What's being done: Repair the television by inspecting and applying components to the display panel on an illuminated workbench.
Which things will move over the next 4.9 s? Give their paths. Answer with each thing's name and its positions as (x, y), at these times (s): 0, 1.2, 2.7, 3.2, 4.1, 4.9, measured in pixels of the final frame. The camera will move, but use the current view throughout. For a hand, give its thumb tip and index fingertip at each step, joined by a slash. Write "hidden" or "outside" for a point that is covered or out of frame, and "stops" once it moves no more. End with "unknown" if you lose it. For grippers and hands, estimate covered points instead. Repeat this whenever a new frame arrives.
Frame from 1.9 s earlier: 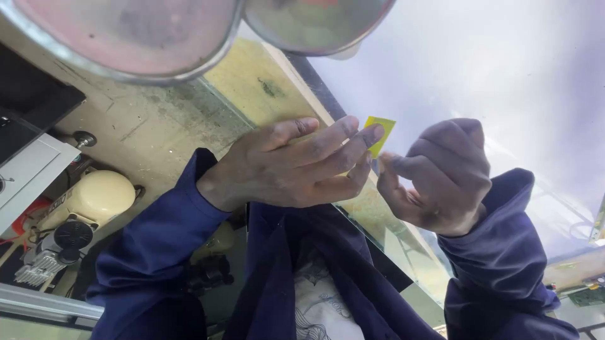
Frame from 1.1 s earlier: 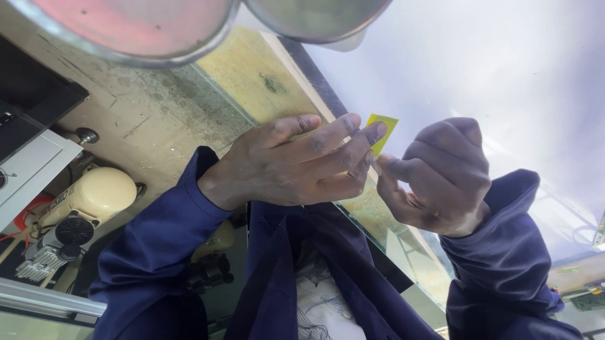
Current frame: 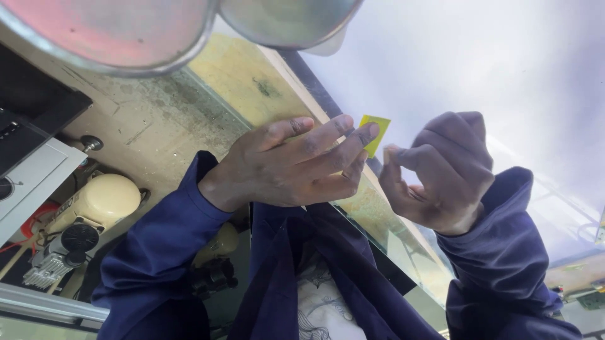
small yellow flexible chip film: (374, 133) (377, 136) (360, 135) stops
small white cotton wad: (389, 149) (386, 148) (408, 167) (444, 119) hidden (377, 197)
left hand: (327, 136)/(354, 154) (357, 161)/(359, 157) (334, 106)/(211, 81) outside outside (354, 255)/(321, 242)
right hand: (396, 142)/(400, 168) (389, 149)/(393, 167) (409, 163)/(419, 173) (459, 107)/(483, 141) unknown

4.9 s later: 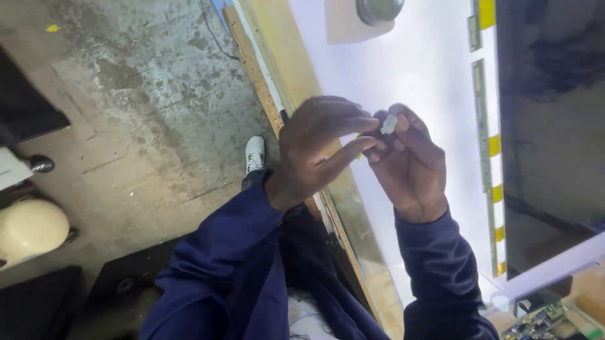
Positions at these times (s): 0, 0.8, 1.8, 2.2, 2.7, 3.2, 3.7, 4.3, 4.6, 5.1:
small white cotton wad: (389, 125) (382, 194) (368, 157) (355, 157) stops
left hand: (378, 147)/(374, 123) (379, 199)/(382, 195) (347, 163)/(356, 158) (335, 161)/(349, 154) (338, 152)/(349, 151) stops
right hand: (399, 121)/(393, 122) (384, 192)/(380, 187) (367, 151)/(371, 158) (358, 152)/(361, 162) (361, 154)/(368, 165) (358, 154)/(364, 164) (360, 154)/(364, 164) (359, 153)/(366, 163) (360, 155)/(365, 165) (360, 153)/(366, 160)

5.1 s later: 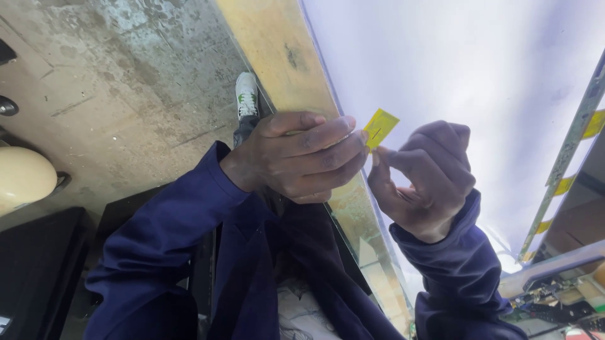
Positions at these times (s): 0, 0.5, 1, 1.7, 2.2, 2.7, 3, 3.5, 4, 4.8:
small white cotton wad: (373, 151) (383, 150) (393, 143) (386, 141) (390, 143) (384, 149) (382, 154) (389, 148) (392, 145) (396, 140)
right hand: (375, 145)/(384, 159) (389, 146)/(391, 161) (394, 137)/(406, 152) (390, 137)/(393, 153) (396, 137)/(400, 157) (392, 145)/(393, 166) (391, 154)/(390, 170) (395, 143)/(397, 166) (398, 140)/(403, 164) (404, 136)/(405, 155)

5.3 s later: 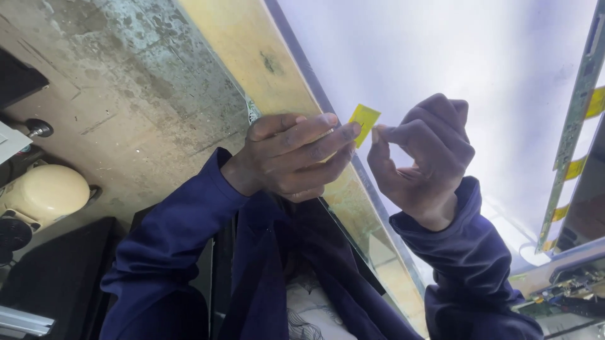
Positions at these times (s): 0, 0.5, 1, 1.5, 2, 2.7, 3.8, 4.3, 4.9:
small yellow flexible chip film: (363, 124) (364, 124) (364, 124) (364, 125) (365, 124) (328, 161) (351, 133) (355, 122) (359, 118)
small white cotton wad: (375, 129) (371, 131) (382, 129) (388, 125) (390, 121) (394, 129) (397, 137) (368, 142) (361, 142)
left hand: (327, 160)/(347, 150) (326, 163)/(348, 150) (328, 163)/(348, 151) (328, 157)/(346, 151) (331, 160)/(349, 151) (318, 179)/(323, 182) (330, 165)/(350, 166) (314, 155)/(348, 146) (309, 158)/(352, 149)
right hand: (382, 126)/(385, 144) (376, 124)/(383, 146) (385, 121)/(388, 140) (391, 115)/(397, 136) (395, 116)/(398, 140) (402, 127)/(410, 146) (394, 128)/(406, 146) (372, 134)/(378, 152) (368, 141)/(370, 150)

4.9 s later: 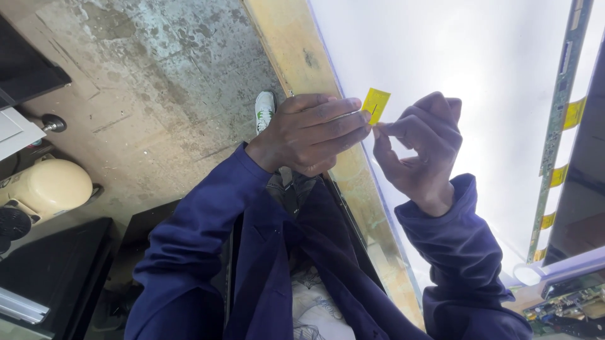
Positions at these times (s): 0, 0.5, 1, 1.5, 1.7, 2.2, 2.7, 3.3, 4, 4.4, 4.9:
small yellow flexible chip film: (375, 106) (369, 108) (353, 107) (335, 102) (347, 96) (379, 104) (379, 100) (380, 98) (386, 99) stops
small white cotton wad: (375, 127) (393, 135) (405, 129) (407, 125) (410, 126) (390, 130) (385, 126) (392, 121) (393, 114) (397, 109) (402, 104)
left hand: (331, 138)/(368, 133) (336, 134)/(361, 131) (335, 146)/(343, 137) (309, 145)/(325, 137) (314, 150)/(341, 133) (332, 138)/(372, 130) (338, 133)/(373, 127) (338, 129)/(374, 124) (346, 130)/(379, 121) stops
right hand: (382, 127)/(383, 135) (389, 125)/(403, 142) (413, 122)/(435, 146) (404, 133)/(421, 147) (403, 120)/(422, 129) (392, 126)/(399, 135) (390, 126)/(388, 135) (398, 121)/(395, 132) (398, 108)/(403, 129) (400, 104)/(407, 125) (403, 100)/(412, 121)

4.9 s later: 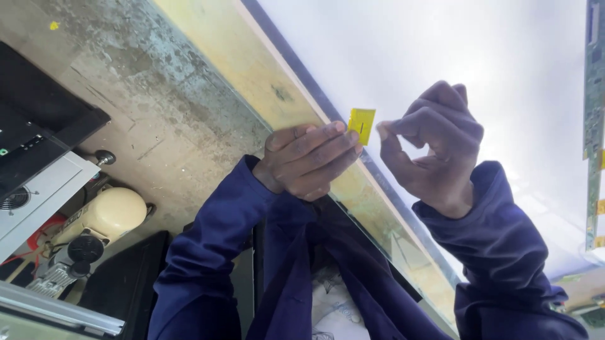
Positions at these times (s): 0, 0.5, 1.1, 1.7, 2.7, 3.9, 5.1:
small yellow flexible chip film: (361, 126) (362, 124) (361, 126) (362, 132) (381, 128) (205, 202) (317, 149)
small white cotton wad: (381, 127) (383, 119) (378, 113) (400, 120) (429, 124) hidden hidden
left hand: (323, 167)/(360, 149) (324, 164)/(361, 147) (322, 164)/(360, 147) (359, 144)/(352, 106) (353, 128)/(386, 134) (196, 204)/(178, 204) (297, 156)/(310, 166)
right hand: (382, 122)/(394, 142) (386, 114)/(395, 133) (381, 107)/(391, 132) (401, 115)/(415, 132) (429, 114)/(443, 131) (341, 139)/(346, 137) (376, 232)/(375, 237)

